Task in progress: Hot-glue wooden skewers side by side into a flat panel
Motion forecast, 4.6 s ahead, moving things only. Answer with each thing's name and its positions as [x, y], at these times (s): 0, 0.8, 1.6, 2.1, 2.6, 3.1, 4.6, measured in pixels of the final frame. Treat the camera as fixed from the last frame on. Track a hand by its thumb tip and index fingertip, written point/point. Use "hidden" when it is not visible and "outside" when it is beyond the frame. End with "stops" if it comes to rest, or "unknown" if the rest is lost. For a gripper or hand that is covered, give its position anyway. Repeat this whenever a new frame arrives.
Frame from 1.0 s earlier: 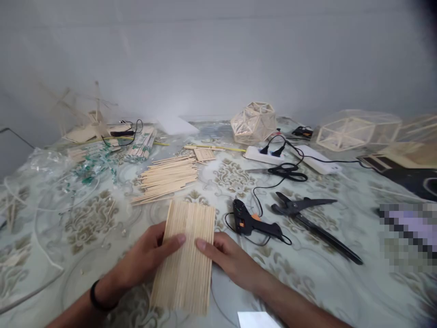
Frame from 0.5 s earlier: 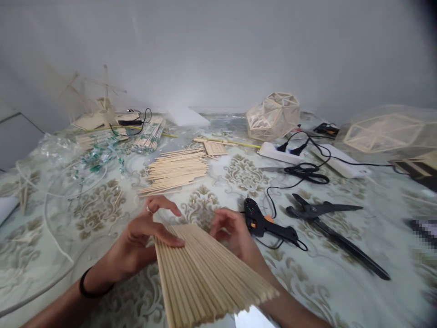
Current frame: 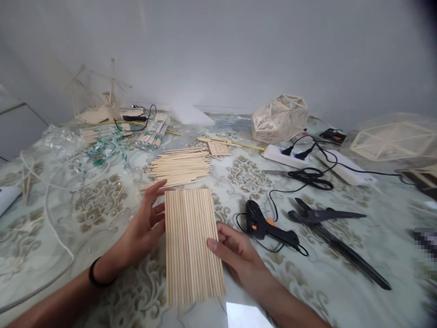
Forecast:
flat panel of wooden skewers: [193, 242] [193, 256] [190, 274] [188, 274] [190, 272] [187, 258] [193, 256]
left hand: [172, 215]/[174, 190] [195, 252]/[196, 243] [198, 257]/[190, 228] [187, 230]/[185, 242] [186, 231]/[191, 234] [192, 238]/[192, 223] [194, 263]/[196, 220]
right hand: [208, 241]/[201, 236] [198, 254]/[193, 239] [202, 239]/[197, 261] [196, 261]/[188, 255] [203, 253]/[191, 248] [202, 250]/[193, 245] [203, 248]/[195, 245]

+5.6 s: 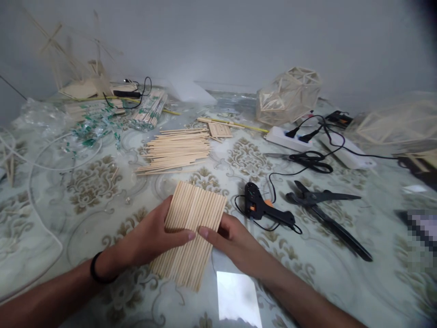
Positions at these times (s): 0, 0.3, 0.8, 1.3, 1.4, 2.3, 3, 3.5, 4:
flat panel of wooden skewers: [190, 233] [195, 225] [204, 216] [194, 189] [195, 190] [203, 187] [208, 188] [224, 177] [194, 186]
left hand: [195, 231]/[189, 205] [191, 244]/[191, 205] [196, 233]/[200, 221] [191, 228]/[188, 211] [192, 229]/[187, 210] [192, 235]/[190, 239] [192, 239]/[188, 216] [178, 202]/[180, 208] [188, 216]/[183, 220]
right hand: [199, 227]/[188, 220] [204, 218]/[197, 214] [211, 210]/[207, 206] [194, 244]/[194, 224] [198, 233]/[195, 231] [197, 230]/[198, 236] [196, 232]/[195, 238] [211, 217]/[214, 226] [202, 232]/[196, 223]

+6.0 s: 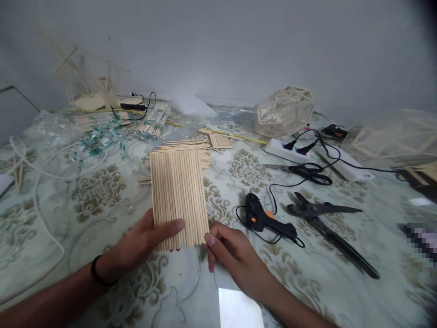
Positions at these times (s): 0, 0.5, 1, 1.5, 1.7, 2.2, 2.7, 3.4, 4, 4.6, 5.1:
flat panel of wooden skewers: [179, 200] [184, 270] [193, 264] [187, 261] [186, 263] [186, 260] [184, 262] [184, 265] [181, 234] [177, 258] [155, 276]
left hand: [183, 223]/[187, 222] [182, 233]/[188, 231] [177, 219]/[180, 186] [195, 245]/[200, 233] [193, 245]/[200, 230] [192, 238]/[192, 233] [188, 242]/[191, 235] [190, 244]/[194, 236] [180, 206]/[176, 197] [179, 213]/[184, 202] [180, 218]/[177, 223]
right hand: [207, 232]/[213, 256] [215, 221]/[203, 218] [208, 237]/[209, 201] [204, 240]/[207, 208] [203, 243]/[203, 214] [200, 241]/[191, 232] [199, 243]/[189, 243] [199, 244]/[193, 255] [200, 238]/[209, 261] [187, 262]/[213, 272] [189, 214]/[194, 230]

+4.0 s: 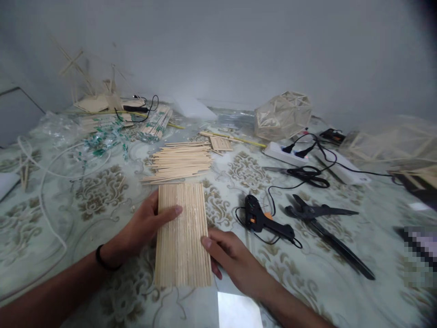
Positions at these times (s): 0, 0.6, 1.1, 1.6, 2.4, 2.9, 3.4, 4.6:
flat panel of wooden skewers: [183, 233] [179, 256] [157, 274] [158, 265] [159, 268] [164, 276] [167, 277] [162, 267]
single wooden skewer: hidden hidden hidden hidden [214, 257] [191, 281] [194, 283] [188, 269]
left hand: [182, 206]/[178, 198] [181, 213]/[186, 202] [182, 217]/[179, 223] [181, 214]/[176, 218] [183, 220]/[185, 214] [192, 232]/[196, 216] [192, 230]/[197, 214] [185, 226]/[190, 215]
right hand: [201, 237]/[210, 260] [188, 259]/[214, 270] [191, 214]/[195, 229] [188, 185]/[185, 187] [224, 208]/[224, 216] [187, 231]/[195, 230] [186, 232]/[194, 232] [187, 231]/[188, 223]

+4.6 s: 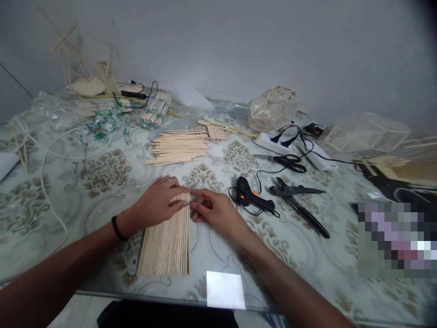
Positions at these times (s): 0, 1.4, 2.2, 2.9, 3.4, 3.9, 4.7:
flat panel of wooden skewers: [167, 234] [164, 234] [164, 227] [159, 206] stops
single wooden skewer: [189, 233] [187, 235] [185, 228] [179, 206] stops
black hot glue gun: [251, 197] [251, 197] [263, 188] [211, 225] [213, 235] [212, 240] [220, 249]
left hand: [186, 202]/[190, 193] [180, 217]/[193, 229] [184, 256]/[185, 246] [180, 232]/[182, 222] stops
right hand: [189, 204]/[189, 199] [211, 216]/[210, 217] [259, 196]/[258, 190] [201, 237]/[212, 232] [199, 238]/[209, 236] [195, 243]/[208, 240] [206, 249]/[213, 243]

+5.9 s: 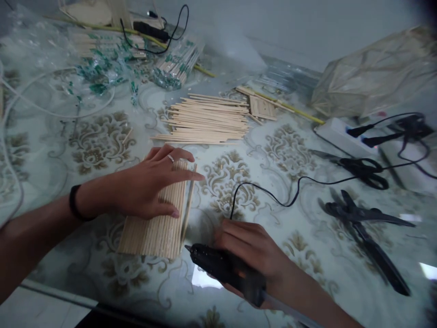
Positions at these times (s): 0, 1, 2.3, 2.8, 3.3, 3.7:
black hot glue gun: [227, 271] [219, 261] stops
left hand: [179, 213]/[201, 179] [178, 218]/[189, 203] [181, 234]/[196, 211] [183, 215]/[193, 176] [182, 215]/[194, 177] [183, 216]/[193, 183]
right hand: [219, 262]/[223, 265] [203, 264]/[218, 266] [208, 264]/[216, 264] [201, 271]/[217, 266] [210, 265]/[221, 267] [205, 264]/[215, 266]

